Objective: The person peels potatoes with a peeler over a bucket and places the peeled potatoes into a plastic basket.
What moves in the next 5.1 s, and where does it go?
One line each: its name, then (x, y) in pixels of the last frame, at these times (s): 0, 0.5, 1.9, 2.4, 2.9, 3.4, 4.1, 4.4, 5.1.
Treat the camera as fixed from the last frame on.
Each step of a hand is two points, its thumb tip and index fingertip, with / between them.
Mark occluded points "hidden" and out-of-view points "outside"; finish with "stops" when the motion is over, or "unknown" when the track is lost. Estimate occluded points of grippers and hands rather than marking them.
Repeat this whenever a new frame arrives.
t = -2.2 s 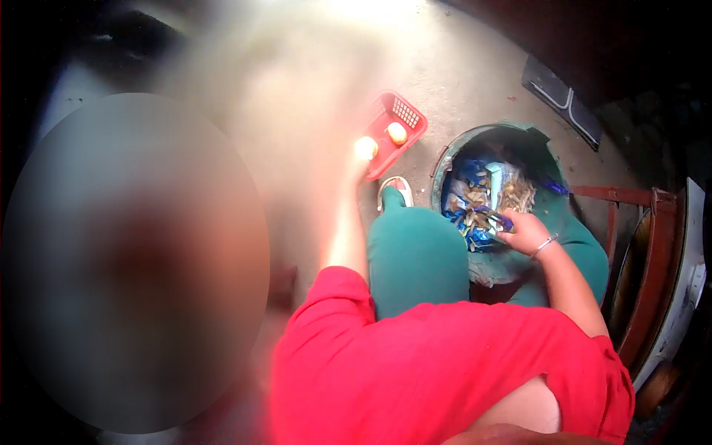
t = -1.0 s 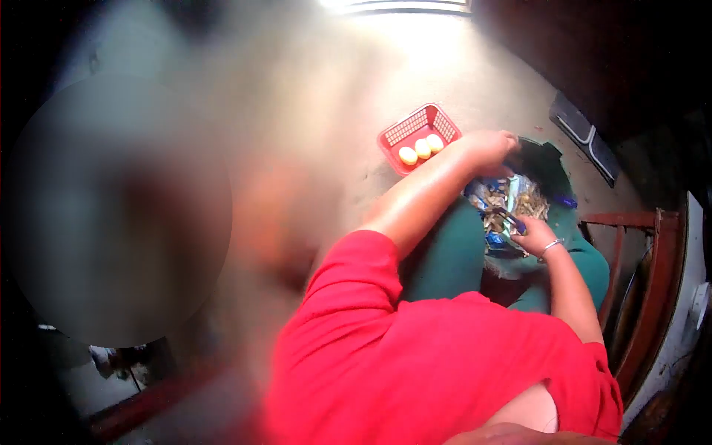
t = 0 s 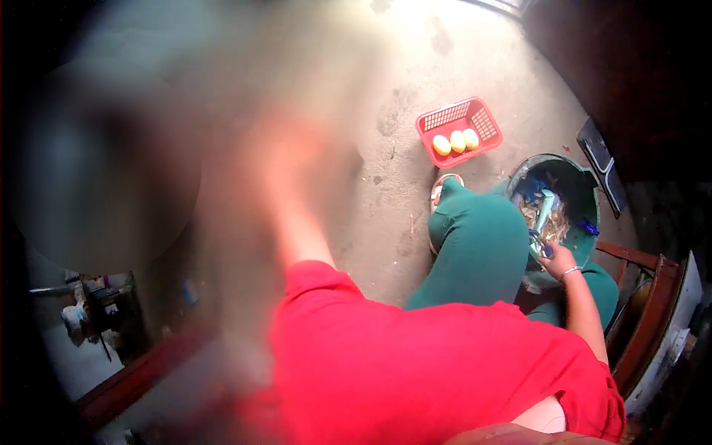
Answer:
blue vegetable peeler: (541, 245) (539, 242) hidden (600, 235) (598, 234) (594, 230) (604, 242) (600, 240) (587, 234)
large yellow-brown potato: hidden hidden (588, 226) (589, 238) (593, 241) (592, 241) (569, 226) (574, 230) (586, 245)
left hand: (279, 149)/(257, 147) (287, 161)/(265, 165) (587, 247)/(586, 211) (582, 255)/(594, 220) (583, 260)/(601, 224) (582, 262)/(600, 225) (562, 247)/(575, 214) (568, 255)/(577, 224) (581, 269)/(586, 242)
right hand: (540, 260)/(546, 244) (539, 258)/(545, 246) (593, 240)/(589, 233) (593, 238)/(587, 232) (595, 236)/(589, 227) (584, 243)/(586, 224) (595, 256)/(595, 237) (578, 240)/(575, 229) (581, 252)/(582, 234)

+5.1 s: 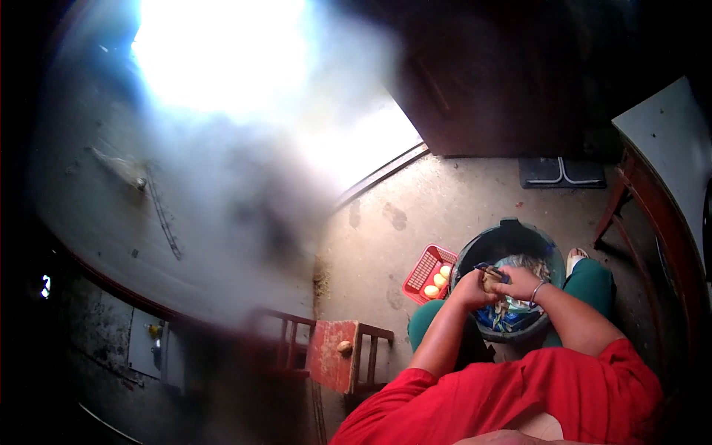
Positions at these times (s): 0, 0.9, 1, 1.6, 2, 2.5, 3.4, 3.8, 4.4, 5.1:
blue vegetable peeler: (494, 273) (489, 278) (489, 278) (495, 269) (492, 275) (493, 272) (503, 257) (494, 274) (499, 264) (502, 261)
large yellow-brown potato: (491, 281) (487, 270) (487, 269) (489, 272) (490, 268) (490, 272) (490, 270) (487, 264) (490, 269) (494, 271)
left hand: (500, 299)/(496, 278) (495, 283)/(484, 259) (495, 285)/(484, 260) (496, 285)/(491, 261) (500, 283)/(491, 259) (495, 284)/(492, 264) (498, 286)/(489, 256) (497, 279)/(481, 254) (498, 282)/(484, 259) (503, 285)/(490, 261)
right hand: (493, 289)/(497, 274) (503, 289)/(504, 281) (504, 286)/(505, 279) (506, 277)/(510, 274) (505, 283)/(508, 281) (507, 278)/(508, 275) (508, 273)/(511, 270) (506, 282)/(508, 276) (509, 276)/(510, 274) (514, 274)/(514, 273)

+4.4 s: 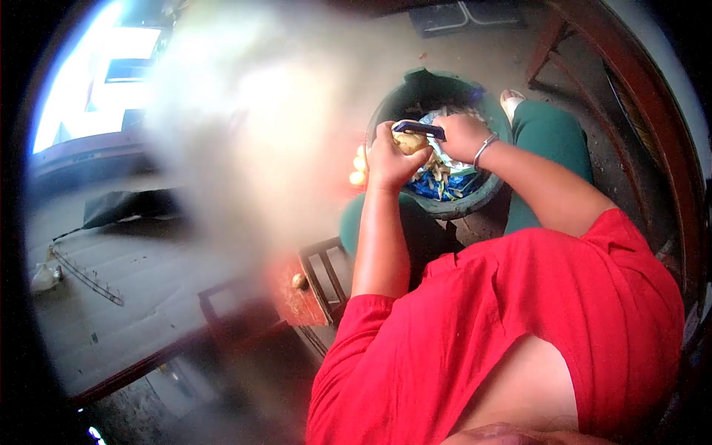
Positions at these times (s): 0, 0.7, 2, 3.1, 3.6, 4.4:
blue vegetable peeler: (419, 128) (423, 122) (427, 111) (430, 100) (417, 128) (427, 114)
left hand: (427, 151)/(397, 128) (435, 153)/(407, 128) (427, 151)/(404, 119) (424, 153)/(404, 121) (425, 154)/(406, 121) (433, 154)/(411, 120)
right hand: (440, 140)/(439, 136) (444, 135)/(444, 133) (440, 130)/(447, 127) (433, 107)/(448, 98) (430, 132)/(437, 130) (433, 118)/(449, 130)

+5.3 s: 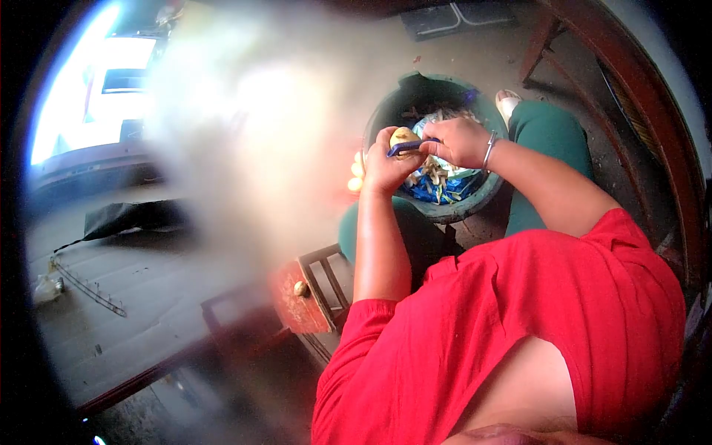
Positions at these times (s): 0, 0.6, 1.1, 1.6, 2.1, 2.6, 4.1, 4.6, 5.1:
blue vegetable peeler: (411, 146) (411, 137) (418, 127) (416, 119) (427, 134) (408, 130) (411, 143) (418, 117) (413, 146)
left hand: (423, 153)/(400, 131) (426, 159)/(415, 143) (425, 158)/(407, 133) (426, 158)/(402, 128) unknown
right hand: (422, 148)/(428, 139) (422, 140)/(433, 137) (424, 127)/(437, 135) (425, 122)/(434, 133) (428, 134)/(444, 140) (423, 138)/(428, 140) (424, 148)/(431, 142) (429, 127)/(434, 127) (423, 152)/(433, 145)

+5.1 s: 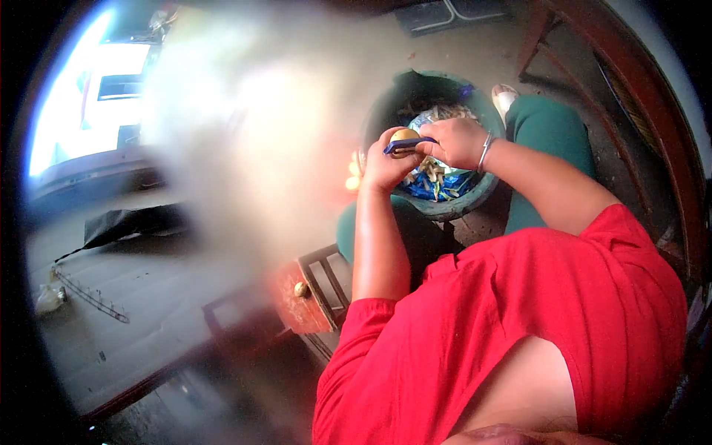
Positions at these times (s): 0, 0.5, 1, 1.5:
blue vegetable peeler: (408, 144) (418, 120) (409, 127) (413, 110)
right hand: (418, 150)/(428, 142) (426, 126)/(442, 128) (418, 133)/(432, 131) (426, 119)/(431, 120)

